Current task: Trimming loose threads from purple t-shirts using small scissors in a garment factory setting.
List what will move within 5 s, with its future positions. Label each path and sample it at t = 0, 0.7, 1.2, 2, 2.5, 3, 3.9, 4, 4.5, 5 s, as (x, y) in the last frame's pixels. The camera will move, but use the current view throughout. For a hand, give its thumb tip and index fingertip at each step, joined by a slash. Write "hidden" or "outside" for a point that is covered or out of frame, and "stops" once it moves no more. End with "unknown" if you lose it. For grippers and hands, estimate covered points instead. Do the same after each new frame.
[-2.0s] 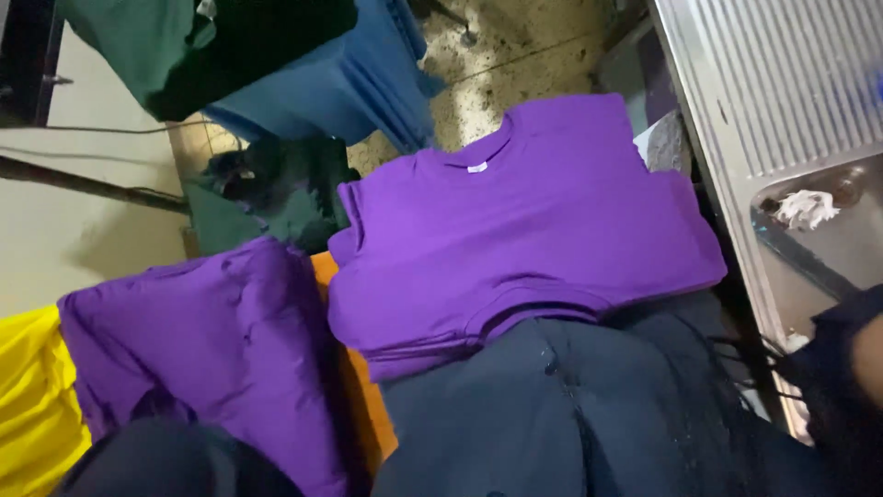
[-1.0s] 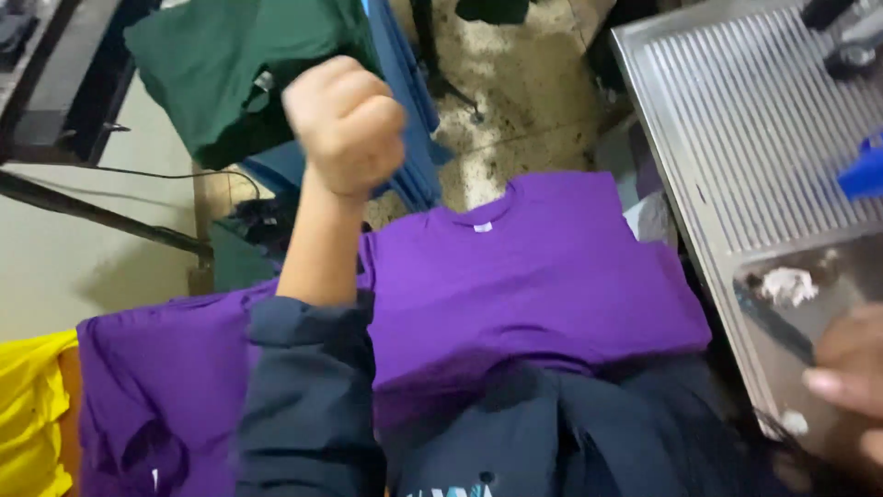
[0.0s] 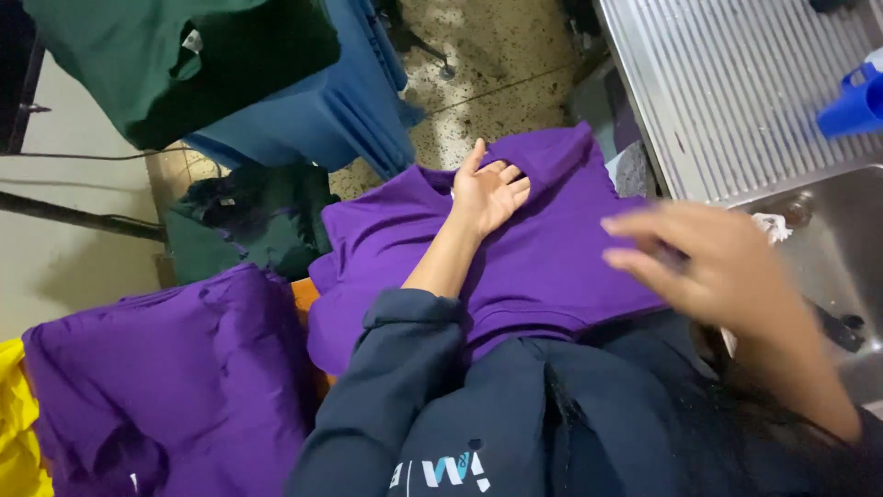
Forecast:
purple t-shirt: (513, 248) (509, 253) (515, 266) (514, 278) (516, 279) (496, 279) (504, 276) (505, 277) (510, 275) (514, 273)
small thread scissors: (669, 255) (643, 143) (579, 210) (590, 210) (585, 209) (574, 232) (565, 221) (567, 222) (578, 212) (561, 217)
left hand: (484, 140)/(512, 156) (472, 148)/(505, 166) (489, 180)/(517, 192) (543, 229)/(516, 202) (543, 232)/(527, 198) (551, 228)/(555, 212) (539, 228)/(531, 226) (538, 229)/(531, 227) (522, 220)/(515, 223) (523, 223)/(516, 229)
right hand: (611, 262)/(601, 229) (612, 142)/(623, 135) (553, 193)/(551, 196) (556, 206)/(562, 206) (555, 210)/(562, 205) (546, 238)/(549, 242) (551, 237)/(570, 215) (552, 237)/(571, 215) (556, 224)/(574, 208) (548, 231)/(566, 211)

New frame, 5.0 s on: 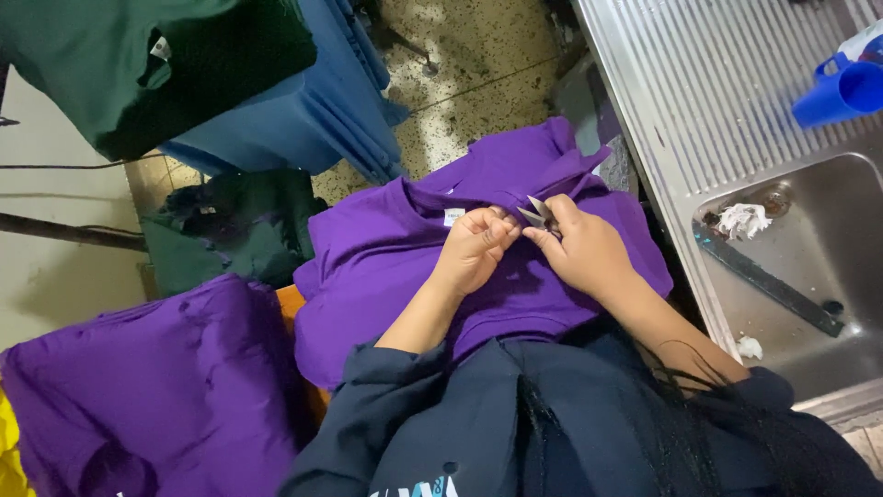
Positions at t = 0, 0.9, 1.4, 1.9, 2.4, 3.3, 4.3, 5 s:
small thread scissors: (542, 218) (549, 222) (530, 216) (559, 202) (550, 208) (544, 211) (548, 216) (539, 221)
left hand: (505, 225)/(498, 231) (507, 227)/(501, 232) (508, 220)/(504, 221) (527, 224)/(525, 223) (522, 214)/(509, 210) (521, 228)/(526, 229) (492, 201)/(490, 206) (496, 203)/(498, 206)
right hand: (530, 232)/(547, 212) (521, 235)/(540, 206) (525, 223)/(524, 223) (541, 189)/(535, 197) (528, 194)/(530, 206) (550, 234)/(556, 209) (534, 220)/(533, 216) (526, 230)/(520, 221)

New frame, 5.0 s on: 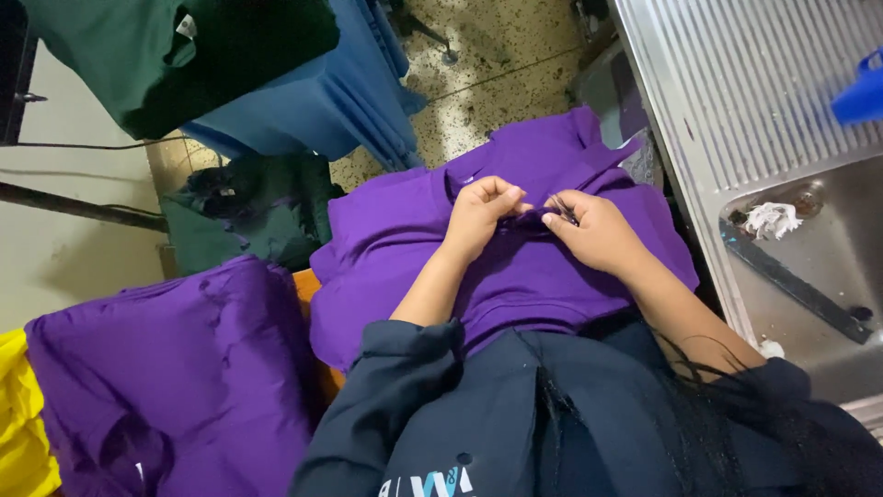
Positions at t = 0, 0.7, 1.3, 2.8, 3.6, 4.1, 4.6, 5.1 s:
purple t-shirt: (505, 262) (505, 262) (500, 264) (468, 276) stops
small thread scissors: (563, 211) (552, 217) (575, 192) (472, 243) (447, 232) (468, 212) (472, 234) (457, 240)
left hand: (519, 191)/(520, 195) (499, 220)/(526, 185) (398, 219)/(402, 209) (443, 247)/(440, 239) (435, 250)/(429, 250) (421, 245)/(420, 245) (445, 255)/(434, 240) (435, 246)/(430, 243)
right hand: (549, 220)/(543, 210) (535, 242)/(549, 222) (562, 200)/(568, 190) (448, 246)/(448, 247) (445, 244)/(451, 228) (449, 227)/(449, 228) (448, 239)/(454, 250) (455, 255)/(453, 228)

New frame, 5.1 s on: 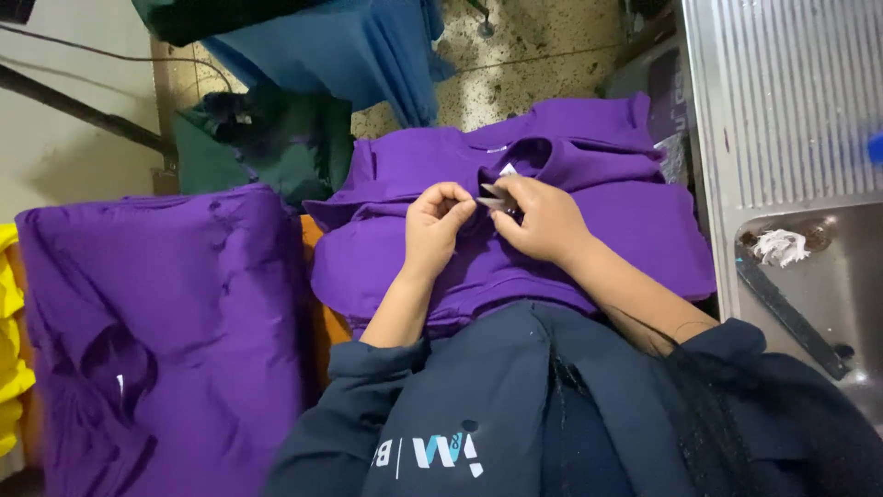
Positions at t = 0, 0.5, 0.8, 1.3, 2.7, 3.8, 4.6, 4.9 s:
purple t-shirt: (505, 242) (522, 237) (522, 241) (527, 237) (530, 239) (498, 243) (489, 245) (490, 247)
left hand: (473, 203)/(469, 199) (486, 217)/(479, 209) (458, 196)/(455, 197) (482, 225)/(483, 225) (474, 206)/(453, 197) (464, 214)/(443, 198) (448, 204)/(452, 213) (452, 203)/(453, 210)
right hand: (494, 215)/(498, 186) (493, 213)/(495, 196) (486, 216)/(489, 186) (485, 205)/(492, 226) (483, 188)/(484, 197) (468, 217)/(471, 208) (491, 208)/(482, 197) (496, 234)/(495, 204)

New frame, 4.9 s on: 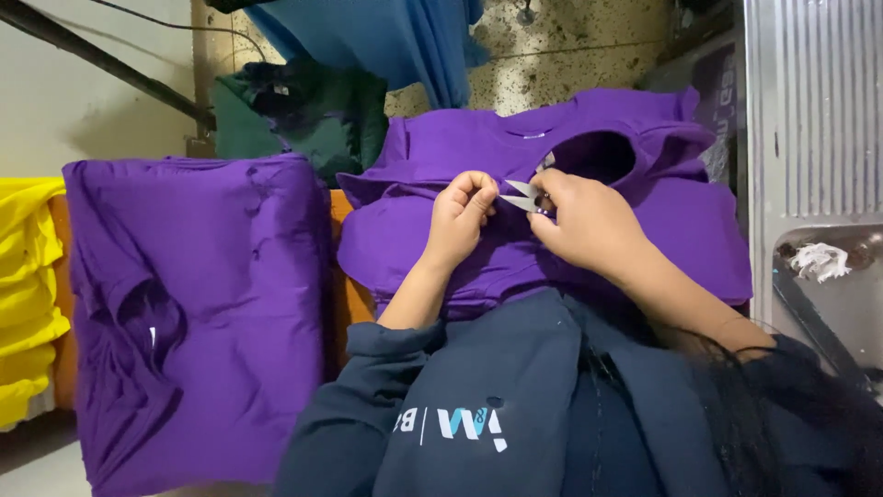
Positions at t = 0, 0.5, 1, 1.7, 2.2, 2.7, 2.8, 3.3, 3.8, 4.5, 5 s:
small thread scissors: (531, 199) (523, 205) (532, 196) (533, 197) (532, 201) (522, 207) (522, 210) (545, 187) (541, 194) (546, 187) (549, 183)
left hand: (492, 185)/(492, 192) (501, 191)/(497, 202) (490, 185)/(490, 197) (499, 189)/(495, 190) (486, 185)/(488, 202) (490, 183)/(489, 203) (488, 182)/(489, 201) (428, 166)/(427, 166) (505, 200)/(507, 193) (487, 187)/(476, 189) (444, 167)/(443, 166)
right hand: (535, 219)/(536, 189) (526, 222)/(544, 211) (527, 214)/(543, 197) (517, 201)/(520, 215) (519, 217)/(528, 193) (518, 220)/(533, 206) (520, 221)/(530, 210) (512, 204)/(519, 202) (513, 211)/(508, 206) (511, 207)/(512, 201) (515, 205)/(518, 200)

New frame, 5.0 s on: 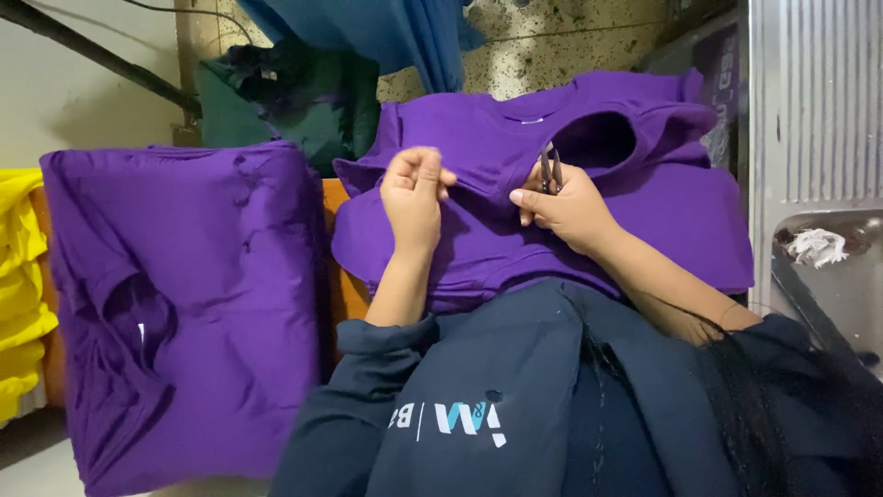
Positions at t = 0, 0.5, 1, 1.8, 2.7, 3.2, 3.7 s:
small thread scissors: (550, 173) (547, 175) (531, 192) (516, 217) (555, 188) (560, 164) (527, 194)
left hand: (442, 157)/(440, 156) (500, 188)/(490, 192) (483, 182)/(488, 196) (495, 187)/(492, 201) (515, 195)/(492, 186) (498, 188)/(499, 202) (508, 199)/(508, 203)
right hand: (516, 196)/(519, 191) (513, 202)/(518, 198) (518, 206)/(528, 184) (528, 229)/(535, 216) (523, 170)/(535, 179) (529, 170)/(535, 167) (526, 207)/(530, 186)

